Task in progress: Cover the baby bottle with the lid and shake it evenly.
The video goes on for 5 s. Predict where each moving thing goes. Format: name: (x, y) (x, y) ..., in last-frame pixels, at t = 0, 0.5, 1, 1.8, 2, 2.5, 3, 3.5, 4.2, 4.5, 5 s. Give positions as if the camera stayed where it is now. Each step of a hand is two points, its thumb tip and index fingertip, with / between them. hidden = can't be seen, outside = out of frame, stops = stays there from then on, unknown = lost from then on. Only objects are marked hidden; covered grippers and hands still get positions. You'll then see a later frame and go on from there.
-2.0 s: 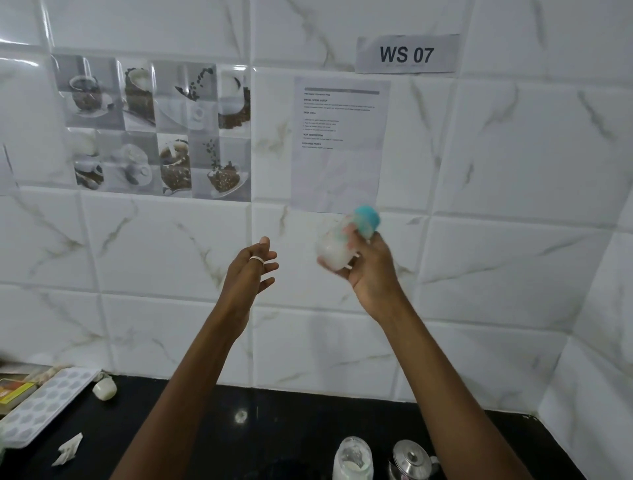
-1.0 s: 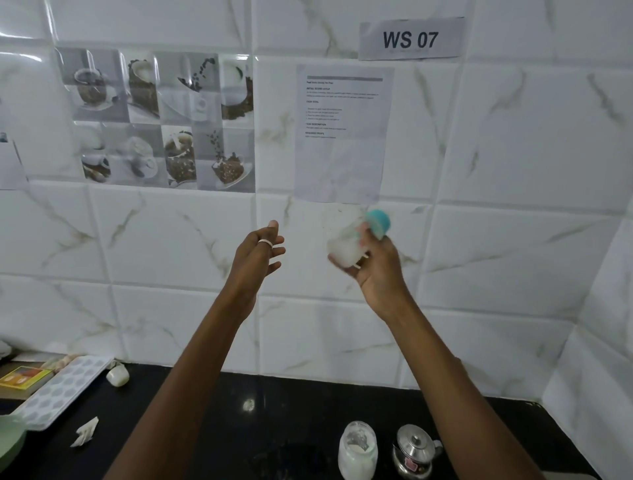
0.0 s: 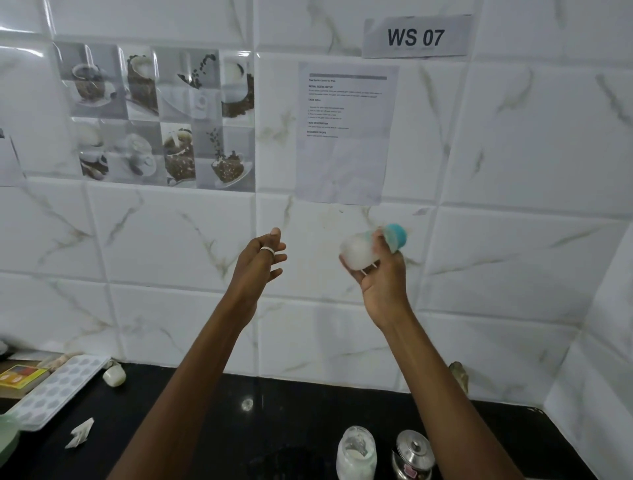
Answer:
baby bottle with blue collar: (372, 246) (337, 260) (368, 243) (340, 254) (352, 247) (384, 239) (363, 251) (385, 232) (390, 231) (378, 239) (355, 246)
left hand: (272, 232)/(280, 238) (276, 233)/(283, 237) (272, 236)/(280, 238) (274, 230)/(281, 237) (273, 232)/(279, 239) (280, 230)/(286, 236) (278, 228)/(285, 234) (280, 229)/(287, 234) (282, 225)/(289, 231) (283, 226)/(291, 232) (281, 221)/(290, 226)
right hand: (369, 235)/(367, 236) (332, 250)/(338, 248) (364, 232)/(364, 233) (342, 244)/(341, 241) (351, 238)/(353, 237) (384, 230)/(379, 230) (365, 239)/(364, 238) (389, 219)/(379, 220) (390, 218)/(384, 221) (381, 226)/(377, 229) (359, 237)/(356, 233)

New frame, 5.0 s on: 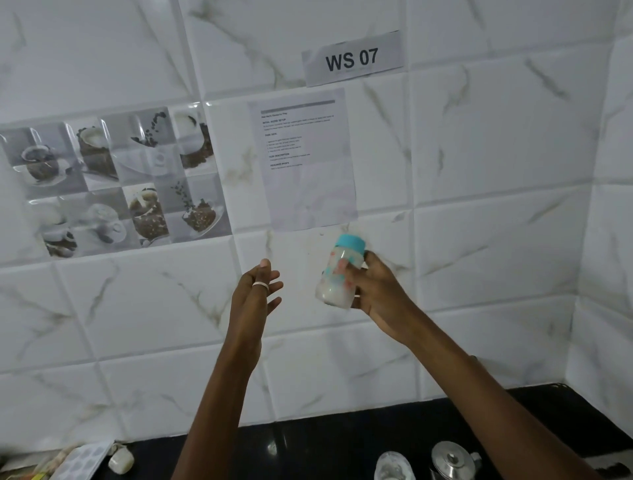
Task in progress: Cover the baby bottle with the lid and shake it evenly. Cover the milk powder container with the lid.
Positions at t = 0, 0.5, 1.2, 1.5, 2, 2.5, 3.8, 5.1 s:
baby bottle with blue collar: (341, 270) (356, 248) (347, 268) (352, 275) (330, 342) (317, 416) outside outside
left hand: (262, 263)/(273, 265) (256, 262)/(266, 265) (256, 271)/(265, 274) (257, 281)/(266, 283) (285, 331)/(291, 328) (324, 422)/(311, 396) outside/(322, 474) outside
right hand: (343, 261)/(340, 256) (355, 236)/(349, 238) (344, 257)/(344, 256) (352, 263)/(350, 263) (322, 338)/(334, 316) (303, 427)/(316, 390) outside/(331, 477) outside

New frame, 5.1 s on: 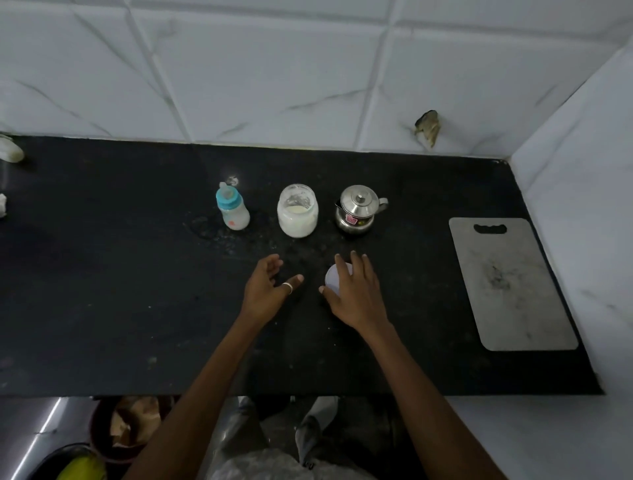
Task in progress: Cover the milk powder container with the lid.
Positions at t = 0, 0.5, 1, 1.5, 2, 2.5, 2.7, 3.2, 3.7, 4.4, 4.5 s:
round pale lavender lid: (339, 279) (340, 277) (300, 190) (292, 200) (289, 200) (285, 169) (281, 147) (280, 158) (282, 151) (288, 154) (287, 158)
clear milk powder jar: (298, 211) (298, 211) (293, 215) (295, 215) (295, 215) (288, 186) (285, 169) (286, 181) (288, 174) (293, 179) (292, 181)
left hand: (303, 279)/(278, 256) (300, 278)/(274, 254) (297, 236)/(269, 197) (298, 225)/(288, 194) (302, 227)/(289, 197) (300, 198)/(264, 141) (301, 184)/(259, 119) (298, 202)/(265, 132) (300, 186)/(283, 125) (304, 196)/(272, 126) (299, 199)/(271, 120)
right hand: (322, 287)/(339, 254) (328, 290)/(335, 256) (296, 207)/(294, 166) (298, 217)/(281, 185) (298, 214)/(278, 186) (291, 187)/(273, 145) (277, 164)/(275, 118) (266, 176)/(282, 122) (276, 174)/(274, 119) (271, 168)/(297, 118) (273, 180)/(280, 116)

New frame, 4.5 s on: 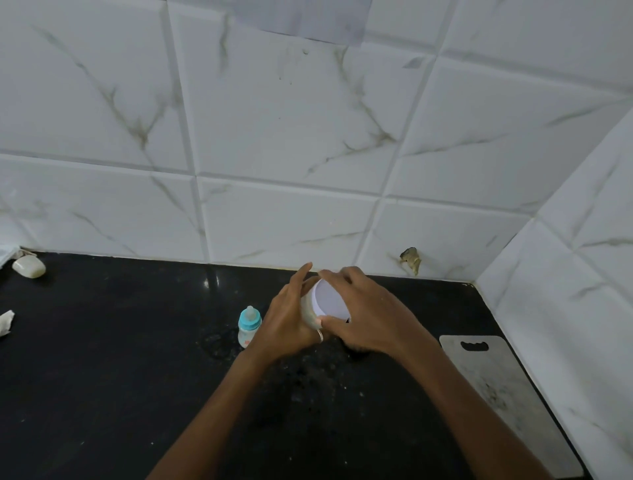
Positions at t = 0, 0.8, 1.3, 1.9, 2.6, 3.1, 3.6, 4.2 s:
left hand: (330, 327)/(308, 263) (345, 333)/(312, 266) (337, 333)/(304, 260) (339, 333)/(309, 260) (335, 329)/(309, 253) (330, 333)/(303, 256) (335, 336)/(318, 273) (329, 334)/(309, 262)
right hand: (319, 316)/(323, 266) (313, 300)/(352, 277) (336, 327)/(318, 278) (330, 321)/(324, 271) (337, 324)/(314, 278) (318, 320)/(318, 268) (310, 303)/(333, 269) (319, 315)/(330, 268)

